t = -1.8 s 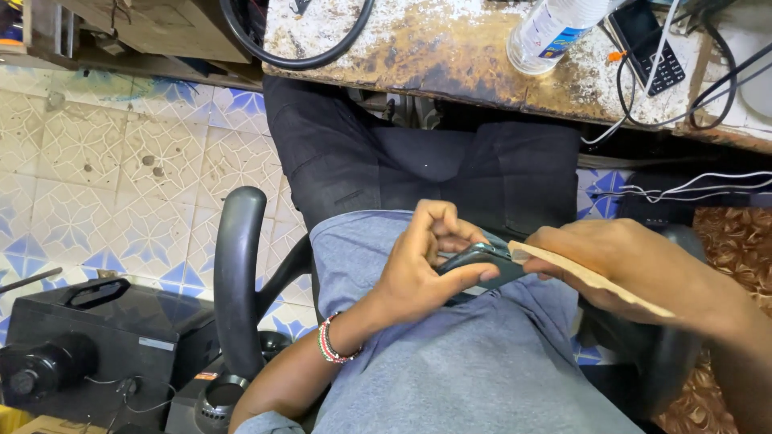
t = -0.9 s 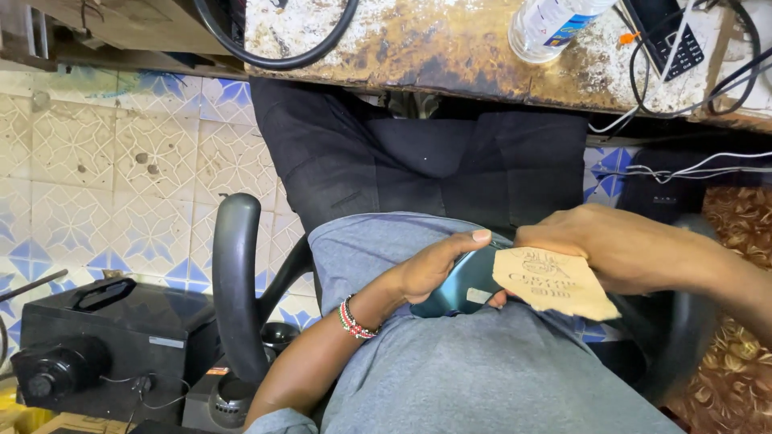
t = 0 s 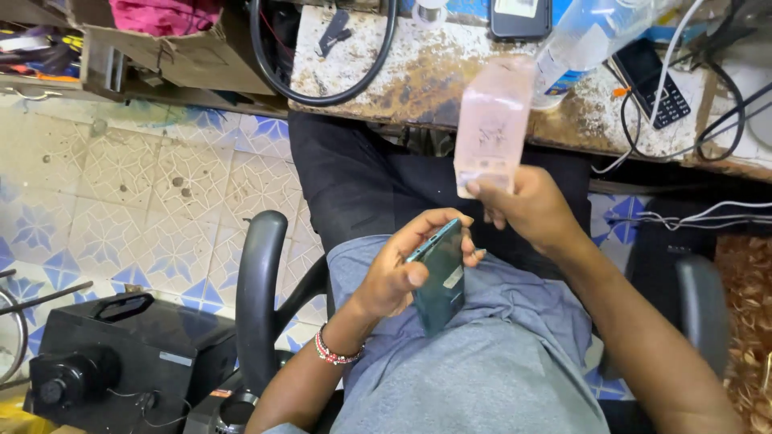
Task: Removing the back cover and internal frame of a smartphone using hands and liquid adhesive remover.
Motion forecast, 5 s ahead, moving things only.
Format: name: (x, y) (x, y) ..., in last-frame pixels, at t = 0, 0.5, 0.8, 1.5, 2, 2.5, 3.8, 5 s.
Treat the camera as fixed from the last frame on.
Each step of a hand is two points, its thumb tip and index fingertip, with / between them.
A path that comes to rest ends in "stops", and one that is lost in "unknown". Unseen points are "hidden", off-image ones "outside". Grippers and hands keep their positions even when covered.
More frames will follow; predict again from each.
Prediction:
teal smartphone: (439, 277) (441, 199) (450, 207) (437, 241) (433, 241) (438, 252) (439, 263) (450, 285)
tan printed screen protector card: (493, 129) (455, 65) stops
left hand: (425, 280)/(466, 218) (478, 233)/(447, 150) (484, 237)/(455, 163) (469, 263)/(444, 200) (459, 268)/(435, 205) (464, 270)/(446, 213) (465, 282)/(440, 228) (476, 305)/(452, 272)
right hand: (471, 186)/(492, 208) (469, 211)/(451, 183) (472, 213)/(448, 196) (454, 232)/(441, 221) (452, 226)/(439, 237) (455, 237)/(433, 222) (456, 248)/(438, 238) (463, 274)/(453, 265)

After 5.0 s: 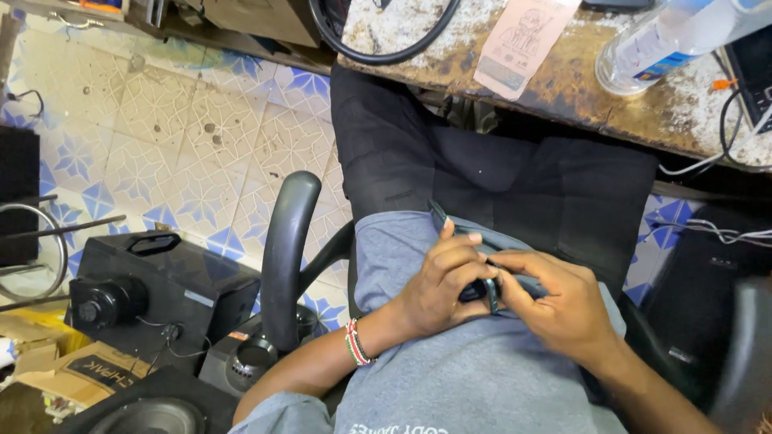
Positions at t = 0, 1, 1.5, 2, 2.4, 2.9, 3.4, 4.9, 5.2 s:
teal smartphone: (485, 280) (481, 219) (473, 211) (488, 213) (488, 210) (486, 207) (491, 213) (497, 226) (493, 215)
left hand: (508, 303)/(490, 268) (454, 172)/(507, 153) (481, 181)/(482, 147) (513, 226)/(489, 149) (511, 222)/(481, 145) (513, 219)/(477, 144) (530, 245)/(489, 157) (523, 268)/(521, 171) (516, 262)/(515, 153)
right hand: (502, 271)/(492, 259) (496, 257)/(498, 230) (490, 272)/(493, 229) (517, 272)/(506, 229) (523, 271)/(508, 232) (526, 259)/(514, 229) (545, 261)/(524, 247) (522, 235)/(510, 224) (508, 245)/(512, 194)

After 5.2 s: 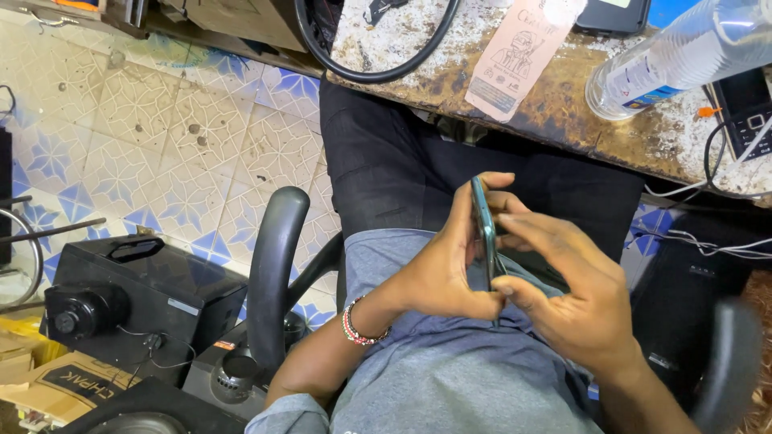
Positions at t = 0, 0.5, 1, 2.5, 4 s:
teal smartphone: (487, 245) (494, 232) (475, 240) (467, 286) (465, 219)
tan printed screen protector card: (521, 54) (521, 54) (521, 54) (521, 54) (628, 150)
left hand: (509, 293)/(511, 182) (524, 285)/(512, 198) (489, 280)/(498, 163) (480, 261)/(517, 286) (472, 256)/(458, 173)
right hand: (502, 279)/(508, 225) (513, 261)/(506, 240) (503, 281)/(512, 230) (513, 278)/(492, 267) (564, 217)/(561, 203)

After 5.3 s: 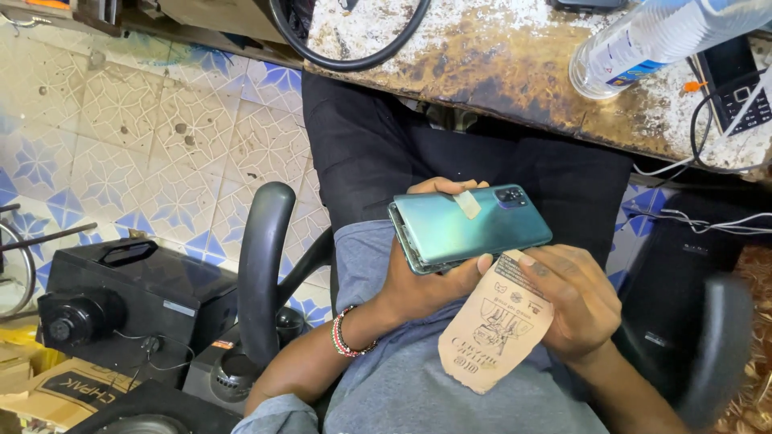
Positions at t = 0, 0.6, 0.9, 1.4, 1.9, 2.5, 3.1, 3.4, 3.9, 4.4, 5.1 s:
teal smartphone: (472, 227) (465, 220) (471, 213) (492, 221) (471, 266) (468, 265) (470, 269) (469, 268) (471, 272) (461, 262) (420, 245)
tan printed screen protector card: (497, 323) (508, 335) (513, 328) (529, 304) (541, 318) (523, 294) (525, 284) (524, 276) (527, 282) (520, 263) (492, 247)
clear plastic bottle: (651, 43) (651, 43) (651, 43) (651, 43) (651, 43) (651, 43) (651, 43) (651, 43) (651, 43) (651, 43) (544, 135)
left hand: (487, 263)/(457, 191) (483, 254)/(449, 181) (491, 258)/(454, 179) (432, 253)/(447, 233) (488, 241)/(483, 246) (498, 225)/(499, 211) (498, 227)/(500, 214) (494, 228)/(498, 213) (488, 234)/(487, 224) (472, 234)/(495, 224) (419, 196)/(446, 189)
right hand: (501, 285)/(521, 266) (489, 286)/(512, 253) (502, 279)/(514, 237) (525, 261)/(539, 220) (510, 274)/(510, 270) (503, 259)/(503, 256) (504, 245)/(504, 249) (505, 251)/(507, 251) (509, 254)/(509, 253) (608, 114)/(680, 77) (531, 127)/(511, 134)

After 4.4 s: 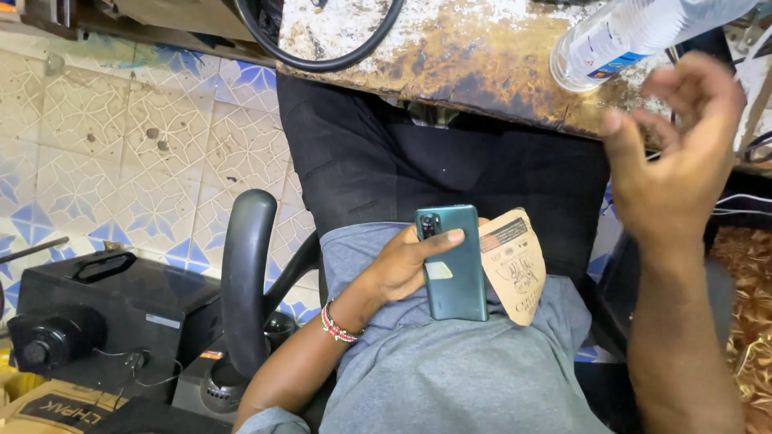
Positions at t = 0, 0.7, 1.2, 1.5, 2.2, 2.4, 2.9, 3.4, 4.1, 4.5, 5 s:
teal smartphone: (452, 263) (410, 249) (412, 252) (411, 253) (453, 271) (458, 273) (463, 282) (464, 283) stops
tan printed screen protector card: (513, 264) (496, 246) (495, 248) (492, 245) (524, 274) (519, 282) (520, 288) (520, 286) (525, 287) (529, 290) (530, 295)
clear plastic bottle: (627, 36) (561, 127) (564, 141) (572, 106) (579, 63) stops
left hand: (462, 234)/(485, 221) (406, 200)/(433, 189) (411, 205)/(432, 198) (414, 211)/(431, 210) (466, 223)/(491, 225) (467, 205)/(477, 236) (473, 221)/(480, 214) (475, 225)/(483, 217) (476, 233)/(487, 237) (482, 234)/(494, 244) (488, 231)/(501, 230)
right hand: (596, 107)/(667, 67) (518, 124)/(498, 132) (553, 118)/(505, 139) (555, 104)/(586, 41) (506, 254)/(507, 239) (490, 262)/(494, 260) (499, 256)/(499, 260) (503, 246)/(499, 252) (503, 263)/(509, 264) (508, 271)/(515, 272) (510, 264)/(511, 262)

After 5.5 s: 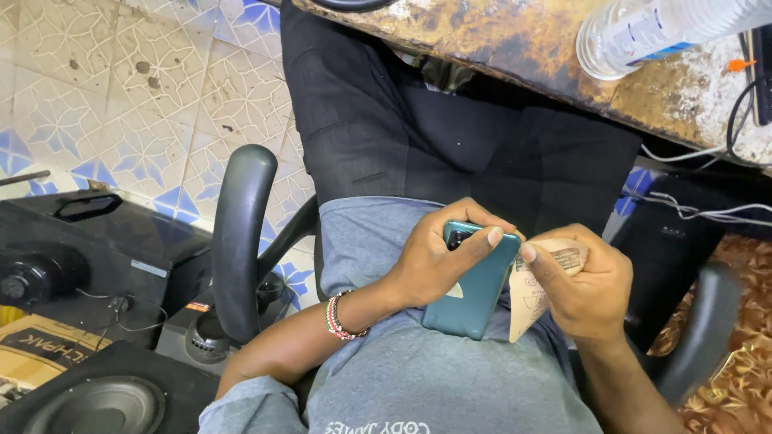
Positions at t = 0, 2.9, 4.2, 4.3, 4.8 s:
teal smartphone: (472, 280) (439, 261) (415, 266) (415, 266) (425, 268)
tan printed screen protector card: (538, 283) (506, 213) (521, 210) (515, 207) (535, 220)
clear plastic bottle: (657, 31) hidden (572, 120) (574, 122) (703, 3)
left hand: (504, 224)/(514, 223) (423, 181)/(462, 221) (353, 172)/(443, 212) (353, 173)/(444, 213) (378, 181)/(459, 222)
right hand: (522, 246)/(524, 248) (594, 130)/(600, 126) (541, 142)/(513, 110) (578, 94)/(520, 104) (618, 35)/outside

